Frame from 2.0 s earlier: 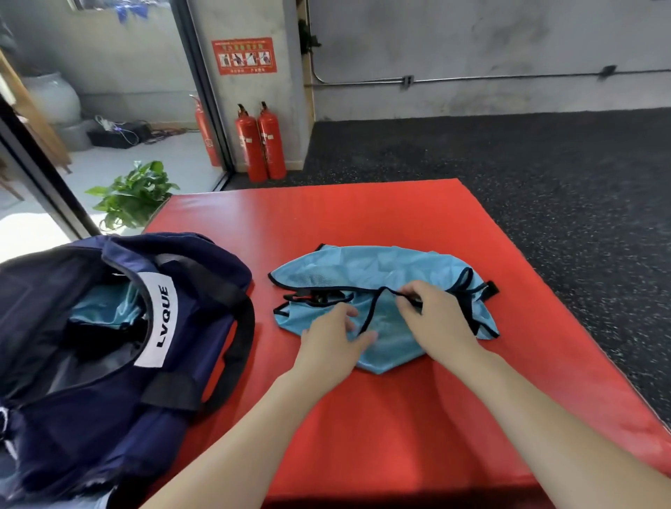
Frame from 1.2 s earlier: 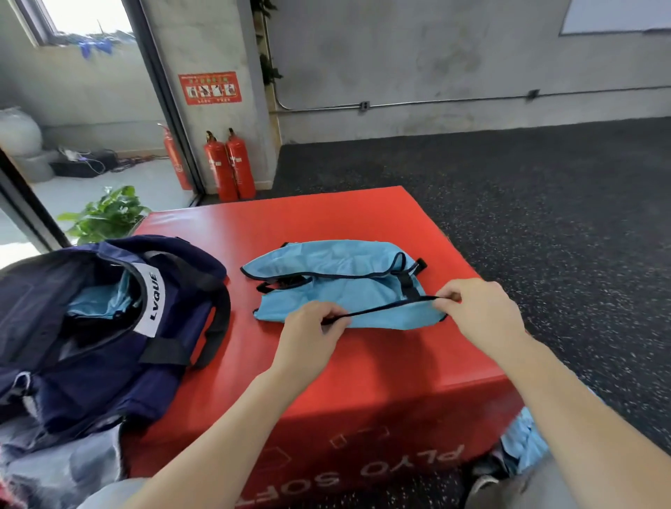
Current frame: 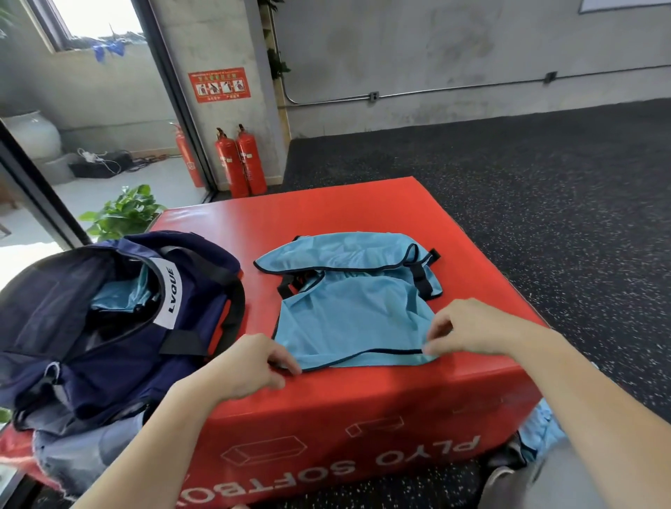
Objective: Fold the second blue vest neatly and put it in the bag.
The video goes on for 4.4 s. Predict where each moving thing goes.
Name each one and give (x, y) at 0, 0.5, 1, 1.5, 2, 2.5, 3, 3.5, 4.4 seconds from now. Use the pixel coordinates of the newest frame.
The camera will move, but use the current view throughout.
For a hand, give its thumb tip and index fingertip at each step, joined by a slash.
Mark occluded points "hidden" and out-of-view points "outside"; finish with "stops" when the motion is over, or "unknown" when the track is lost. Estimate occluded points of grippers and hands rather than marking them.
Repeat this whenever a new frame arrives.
light blue vest with black trim: (351, 301) (352, 300) (349, 305) (346, 305) (348, 306) (355, 301) (361, 293) (366, 296) (364, 302)
left hand: (282, 385)/(300, 376) (331, 294)/(337, 284) (322, 274)/(329, 263) (314, 274)/(325, 261) (309, 276)/(317, 260) (337, 280)/(337, 270) (383, 297)/(375, 279) (359, 294)/(363, 291) (259, 360)/(284, 361)
right hand: (424, 356)/(431, 349) (366, 272)/(362, 271) (338, 277)/(335, 266) (332, 273)/(336, 265) (339, 263)/(341, 265) (357, 286)/(347, 267) (386, 287)/(382, 286) (421, 286)/(412, 274) (461, 349)/(449, 338)

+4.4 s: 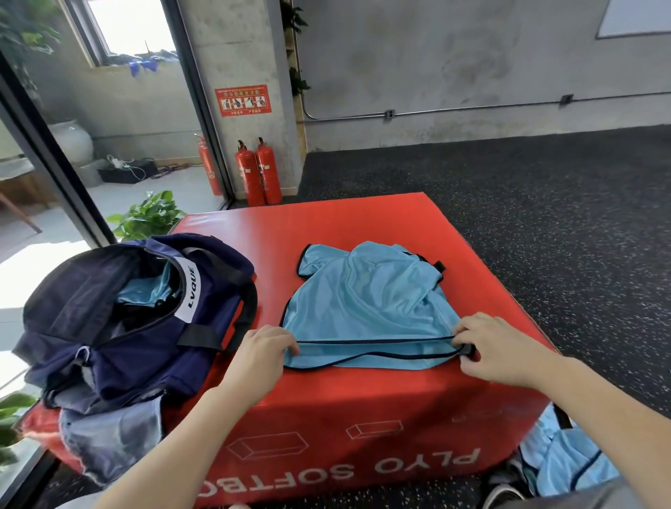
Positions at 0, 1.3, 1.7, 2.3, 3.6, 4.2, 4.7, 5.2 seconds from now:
light blue vest with black trim: (369, 307) (376, 252) (372, 159) (362, 122) (324, 40) (346, 258) (371, 331) (367, 334)
left hand: (268, 357)/(291, 359) (250, 220)/(255, 217) outside outside outside (230, 296)/(239, 294) (242, 299)/(242, 304) (265, 296)/(274, 290)
right hand: (461, 357)/(449, 346) (504, 205)/(491, 193) outside outside outside (460, 292)/(459, 287) (489, 293)/(487, 296) (456, 287)/(448, 284)

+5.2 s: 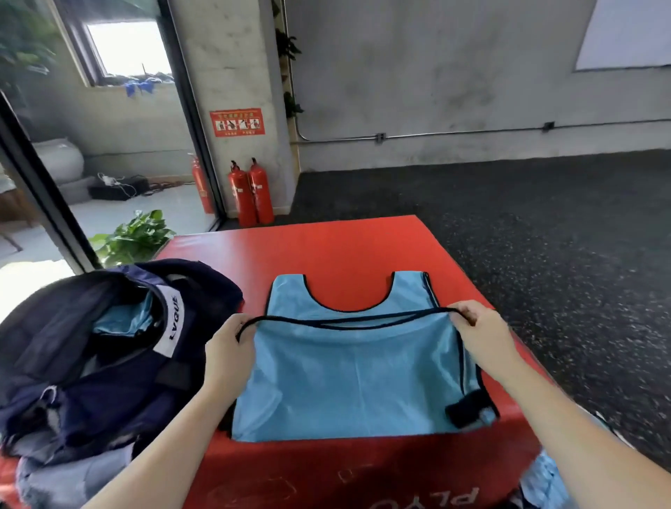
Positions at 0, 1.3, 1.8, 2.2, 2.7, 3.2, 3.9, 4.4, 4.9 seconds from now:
light blue vest with black trim: (359, 367) (369, 377) (366, 364) (363, 367) (363, 358) (362, 349) (365, 345) (357, 338) (356, 341)
left hand: (251, 327)/(261, 321) (270, 317)/(278, 316) (264, 300)/(270, 302) (271, 318)/(267, 322) (276, 306)/(276, 306) (276, 297)/(272, 295) (273, 299)/(270, 294) (330, 331)/(329, 314) (290, 365)/(276, 343)
right hand: (450, 317)/(442, 313) (447, 317)/(448, 316) (446, 286)/(442, 284) (433, 312)/(437, 309) (431, 300)/(436, 300) (427, 299)/(435, 296) (441, 296)/(443, 301) (412, 312)/(414, 300) (436, 362)/(440, 355)

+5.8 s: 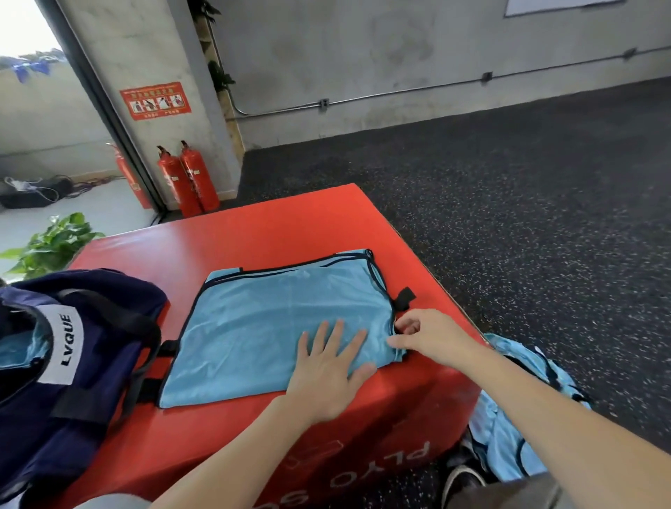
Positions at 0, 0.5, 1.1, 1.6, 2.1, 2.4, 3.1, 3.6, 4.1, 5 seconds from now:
light blue vest with black trim: (288, 331) (293, 325) (310, 300) (308, 302) (281, 309) (286, 310) (283, 312) (285, 309) (283, 308) (276, 313)
left hand: (369, 362)/(362, 326) (270, 373)/(251, 355) (245, 337)/(229, 320) (251, 315)/(241, 297) (257, 392)/(254, 363) (272, 389)/(270, 378) (255, 374)/(259, 382) (256, 369)/(259, 379) (249, 359)/(251, 386) (245, 347)/(260, 373)
right hand: (386, 340)/(395, 328) (387, 343)/(392, 331) (389, 358)/(381, 342) (323, 379)/(319, 373) (306, 367)/(302, 368) (295, 390)/(295, 388) (292, 367)/(291, 368) (264, 392)/(279, 383) (235, 402)/(266, 389) (248, 397)/(262, 404)

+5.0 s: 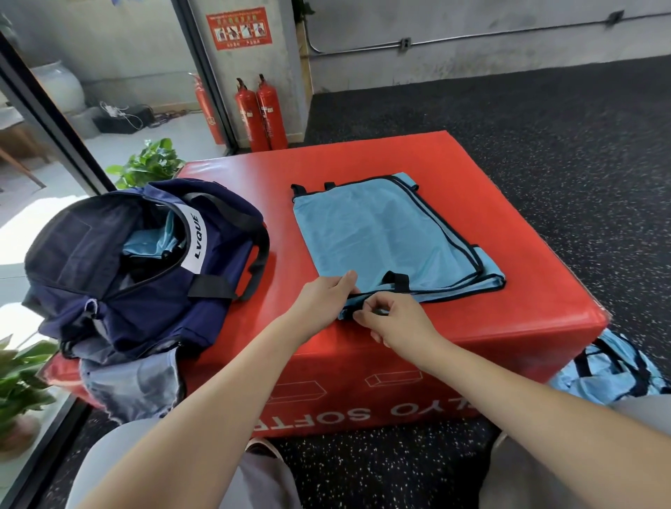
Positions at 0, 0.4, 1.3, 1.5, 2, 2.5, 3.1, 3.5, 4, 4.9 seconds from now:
light blue vest with black trim: (386, 241) (386, 242) (387, 245) (388, 245) (389, 251) (386, 252) (373, 263) (379, 269) stops
left hand: (352, 269)/(362, 295) (352, 271)/(363, 299) (371, 349)/(365, 311) (370, 346)/(357, 311) (370, 338)/(366, 311) (373, 342)/(362, 330) (338, 365)/(324, 330) (334, 360)/(339, 332) (346, 359)/(345, 342) (316, 339)/(314, 333)
right hand: (354, 313)/(368, 321) (356, 306)/(366, 314) (395, 304)/(406, 277) (388, 288)/(394, 278) (440, 299)/(430, 295) (470, 276)/(484, 275) (452, 292)/(470, 294) (474, 302)/(478, 303) (482, 305)/(491, 297) (470, 321)/(477, 324)

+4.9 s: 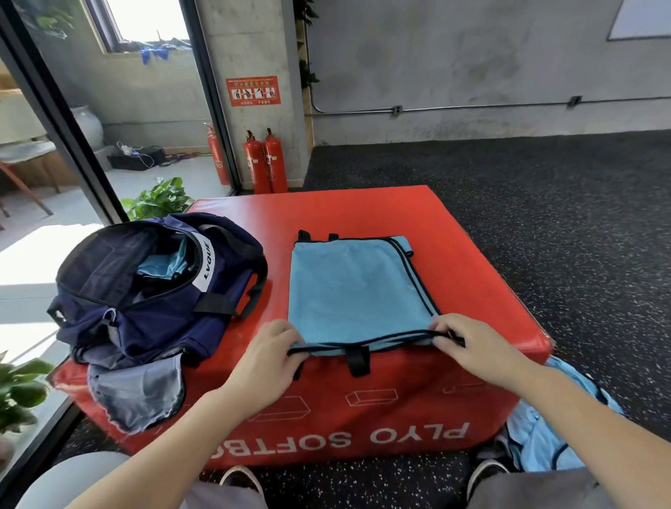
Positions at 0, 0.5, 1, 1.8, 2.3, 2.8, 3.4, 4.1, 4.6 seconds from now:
light blue vest with black trim: (356, 294) (366, 329) (373, 327) (371, 325) (370, 323) (370, 326) (377, 324) (354, 312) (349, 305)
left hand: (303, 352)/(302, 347) (294, 292)/(291, 302) (315, 276)/(317, 279) (331, 296)/(321, 270) (324, 277)/(321, 245) (318, 267)/(316, 249) (330, 273)/(328, 268) (374, 276)/(368, 260) (335, 364)/(334, 344)
right hand: (435, 341)/(439, 343) (421, 289)/(419, 294) (421, 287)/(424, 294) (378, 292)/(388, 297) (377, 293)/(389, 297) (378, 295)/(389, 297) (412, 285)/(415, 289) (389, 323)/(408, 323) (385, 385)/(375, 353)

